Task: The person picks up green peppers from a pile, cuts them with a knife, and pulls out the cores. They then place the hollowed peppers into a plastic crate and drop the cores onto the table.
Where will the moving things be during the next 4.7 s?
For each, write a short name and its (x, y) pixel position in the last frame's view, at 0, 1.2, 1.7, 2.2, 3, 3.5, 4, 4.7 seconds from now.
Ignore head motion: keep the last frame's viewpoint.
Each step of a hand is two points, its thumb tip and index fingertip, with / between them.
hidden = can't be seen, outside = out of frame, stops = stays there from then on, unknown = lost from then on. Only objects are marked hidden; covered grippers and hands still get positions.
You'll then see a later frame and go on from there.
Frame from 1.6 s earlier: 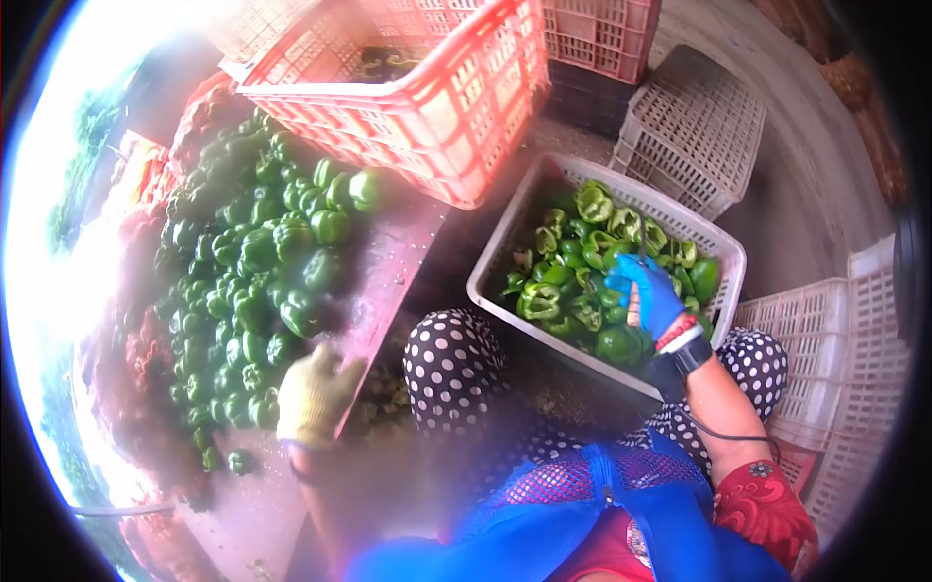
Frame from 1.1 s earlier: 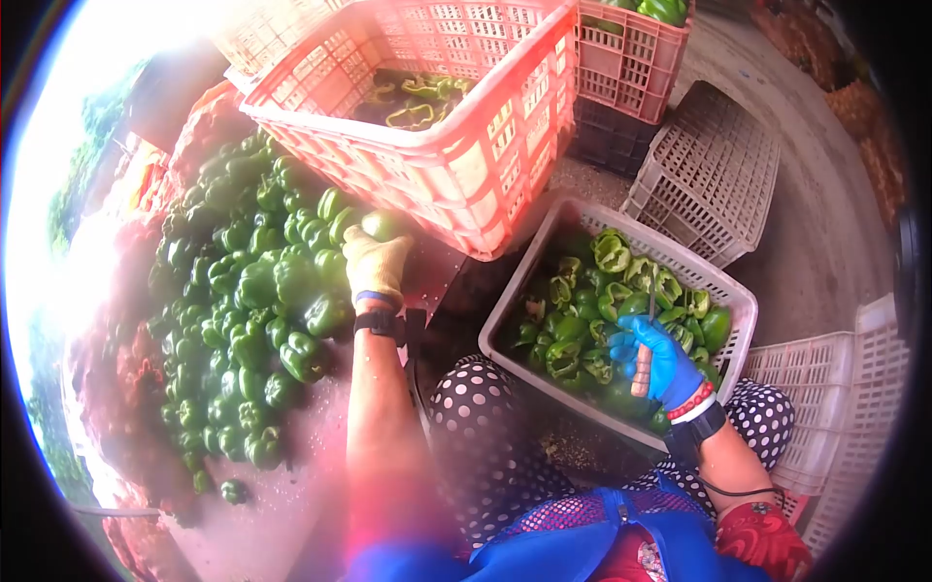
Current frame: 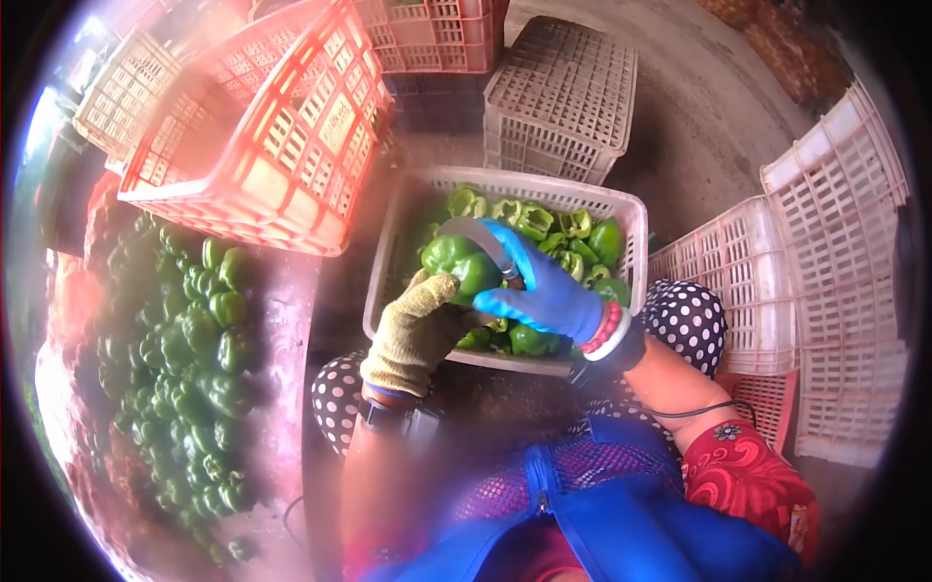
curved knife with wooden handle: (492, 250) (493, 275) (490, 275) (497, 282) (515, 246) (518, 220) (521, 209) (502, 248)
green bell pepper: (460, 266) (462, 255) (462, 263) (469, 266) (444, 262) (475, 279) (382, 256) (476, 281)
left hand: (450, 280)/(466, 249) (474, 275)/(471, 248) (482, 283)/(459, 256) (488, 278)/(464, 257) (449, 278)/(440, 241) (462, 304)/(459, 240) (358, 245)/(386, 230) (489, 293)/(455, 280)
right hand: (482, 302)/(476, 228) (505, 290)/(502, 225) (503, 301)/(507, 230) (509, 300)/(514, 230) (490, 277)/(490, 225) (515, 247)/(481, 249) (498, 220)/(493, 223) (486, 299)/(483, 238)

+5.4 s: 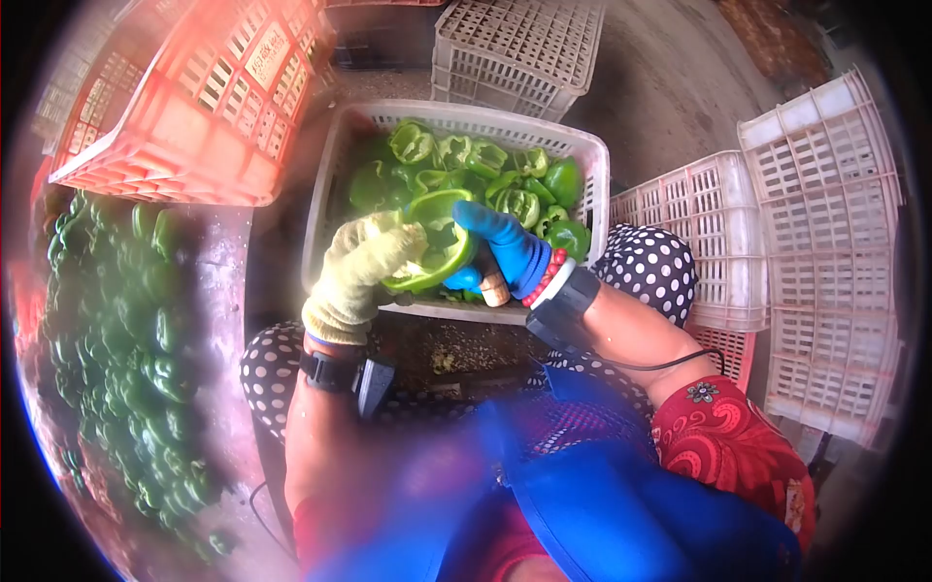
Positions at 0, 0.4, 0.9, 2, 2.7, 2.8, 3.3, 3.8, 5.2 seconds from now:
curved knife with wooden handle: (492, 285) (499, 276) (453, 165) (454, 189) (489, 150) (499, 136) (477, 177) (505, 167) (434, 211)
green bell pepper: (428, 242) (438, 224) (418, 214) hidden hidden hidden hidden hidden hidden
green bell pepper: (172, 378) (172, 378) (172, 378) (172, 378) (172, 378) (172, 378) (172, 378) (172, 378) (398, 264)
left hand: (411, 236)/(421, 227) (399, 208)/(411, 201) (319, 179)/(338, 173) (440, 242)/(435, 206) (453, 229)/(449, 206) (454, 222)/(443, 198) (440, 231)/(433, 210) (310, 269)/(347, 244) (413, 314)/(361, 209)
right hand: (453, 208)/(422, 217) (466, 191)/(439, 207) (441, 209)/(415, 194) (434, 237)/(416, 163) (447, 187)/(449, 181) (459, 176)/(459, 167) (438, 209)/(432, 191) (458, 217)/(440, 208) (432, 253)/(390, 201)

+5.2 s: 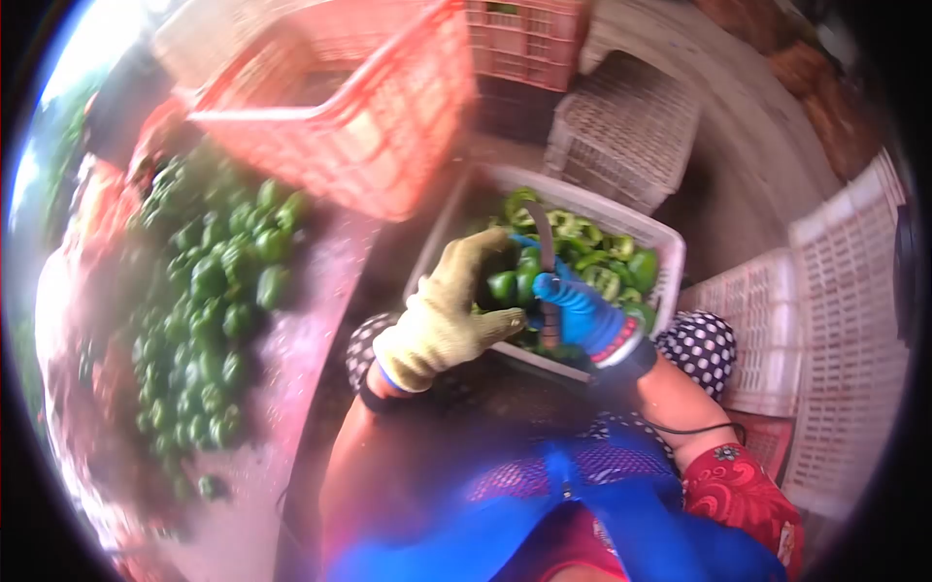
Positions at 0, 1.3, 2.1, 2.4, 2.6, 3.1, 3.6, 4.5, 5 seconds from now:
curved knife with wooden handle: (546, 255) (536, 269) (542, 287) (563, 247) (566, 246) (574, 222) (551, 243) (565, 237) (565, 245)
green bell pepper: (514, 284) (516, 250) (458, 223) (519, 268) (524, 271) (517, 268) (505, 253) (537, 282) (547, 292)
left hand: (517, 319)/(501, 237) (529, 270)/(509, 235) (466, 229)/(481, 212) (526, 285)/(503, 245) (536, 283)/(516, 240) (503, 271)/(512, 225) (500, 235)/(494, 211) (555, 297)/(549, 254) (556, 303)/(537, 288)
right hand: (541, 279)/(514, 242) (539, 287)/(568, 220) (538, 294)/(545, 241) (531, 289)/(534, 210) (541, 280)/(534, 233) (577, 242)/(541, 244) (529, 258)/(526, 238) (557, 282)/(541, 218) (563, 287)/(539, 272)

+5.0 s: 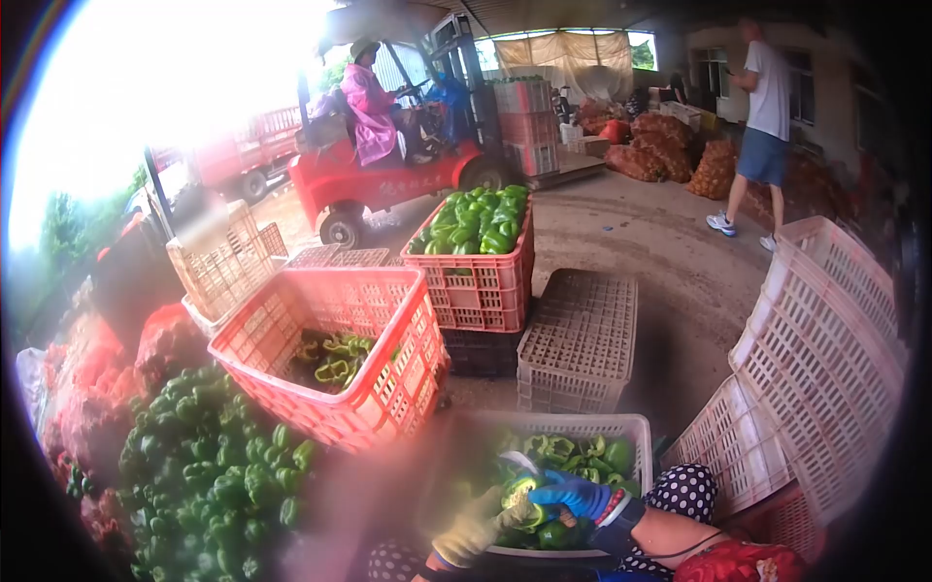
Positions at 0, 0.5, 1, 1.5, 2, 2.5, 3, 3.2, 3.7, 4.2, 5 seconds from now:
curved knife with wooden handle: (530, 469) (527, 468) (530, 459) (541, 448) (552, 436) (563, 424) (560, 439) (544, 454) (543, 463) (538, 467) (576, 474)
green bell pepper: (524, 502) (498, 495) (504, 487) (514, 489) (517, 495) (552, 452) hidden hidden hidden hidden hidden
left hand: (531, 508)/(518, 501) (519, 503)/(526, 490) (526, 486)/(528, 484) (533, 485)/(534, 493) (535, 479)/(528, 484) (476, 461)/(480, 456) (533, 487)/(520, 464) (536, 493)/(523, 467) (540, 504)/(525, 477) (539, 504)/(519, 474) (427, 534)/(415, 505)
right hand: (533, 497)/(516, 491) (524, 492)/(519, 493) (530, 480)/(524, 465) (542, 470)/(532, 505) (537, 473)/(534, 513) (574, 433)/(540, 434) (543, 465)/(536, 449) (529, 479)/(518, 463) (528, 495)/(521, 478) (528, 477)/(524, 488) (568, 438)/(551, 445)

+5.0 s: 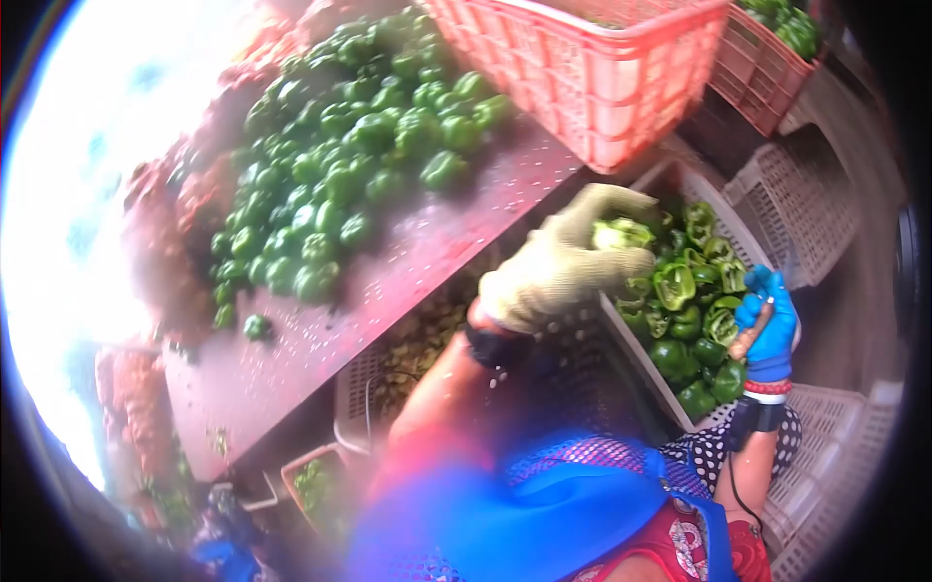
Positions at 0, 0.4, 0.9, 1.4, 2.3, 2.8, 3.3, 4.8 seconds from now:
curved knife with wooden handle: (754, 323) (733, 313) (721, 315) (762, 274) (734, 285) (723, 275) (718, 304) (751, 330)
green bell pepper: (316, 281) (315, 284) (317, 277) (794, 286) (764, 268) (759, 238) (767, 254) (713, 204)
left hand: (643, 269)/(639, 219) (314, 281)/(291, 296) (318, 287)/(312, 268) (725, 321)/(724, 237) (714, 257)/(718, 253) (720, 262)/(705, 227) (729, 281)/(710, 237) (683, 189)/(686, 182)
right hand: (779, 279)/(759, 270) (752, 275)/(731, 264) (734, 280)/(714, 276) (761, 307)/(731, 255) (728, 310)/(752, 248) (716, 298)/(756, 255) (710, 297)/(750, 253) (790, 269)/(755, 238)

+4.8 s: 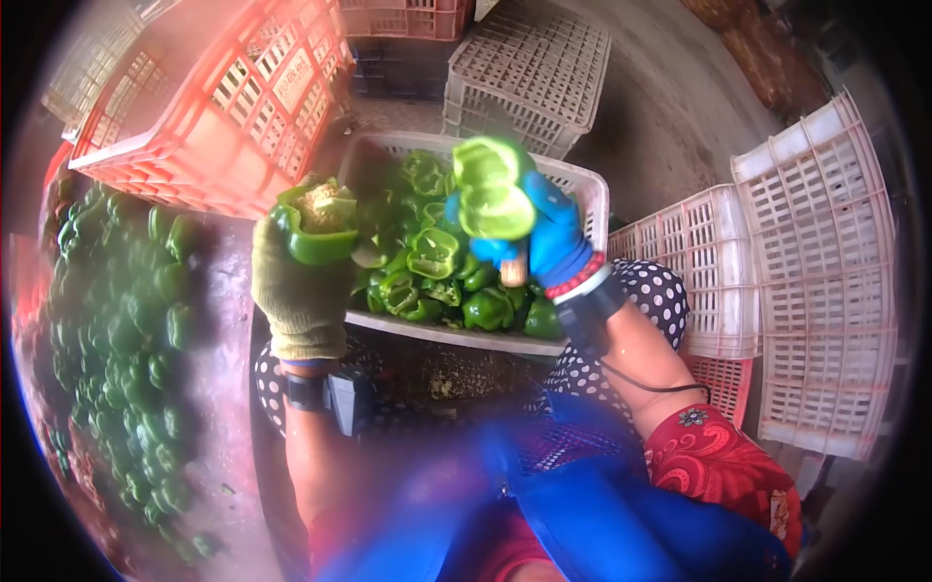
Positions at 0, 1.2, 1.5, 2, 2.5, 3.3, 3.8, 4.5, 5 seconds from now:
curved knife with wooden handle: (513, 268) (468, 194) (475, 198) (478, 192) (469, 204) (462, 201) (464, 217) (452, 202) (467, 222)
green bell pepper: (319, 221) (424, 228) (441, 243) (444, 233) (442, 254) (442, 240) (426, 261) (437, 251) hidden
left hand: (300, 220)/(327, 187) (422, 242)/(417, 237) (440, 257)/(436, 244) (458, 249)/(444, 247) (437, 231)/(456, 255) (435, 208)/(429, 239) (410, 218)/(434, 224) (323, 186)/(365, 209) (414, 221)/(441, 224)
right hand: (510, 174)/(452, 168) (458, 237)/(444, 205) (468, 244)/(453, 190) (464, 233)/(449, 212) (470, 249)/(444, 185) (445, 233)/(436, 223) (447, 247)/(429, 232) (453, 231)/(440, 231) (441, 239)/(433, 202)

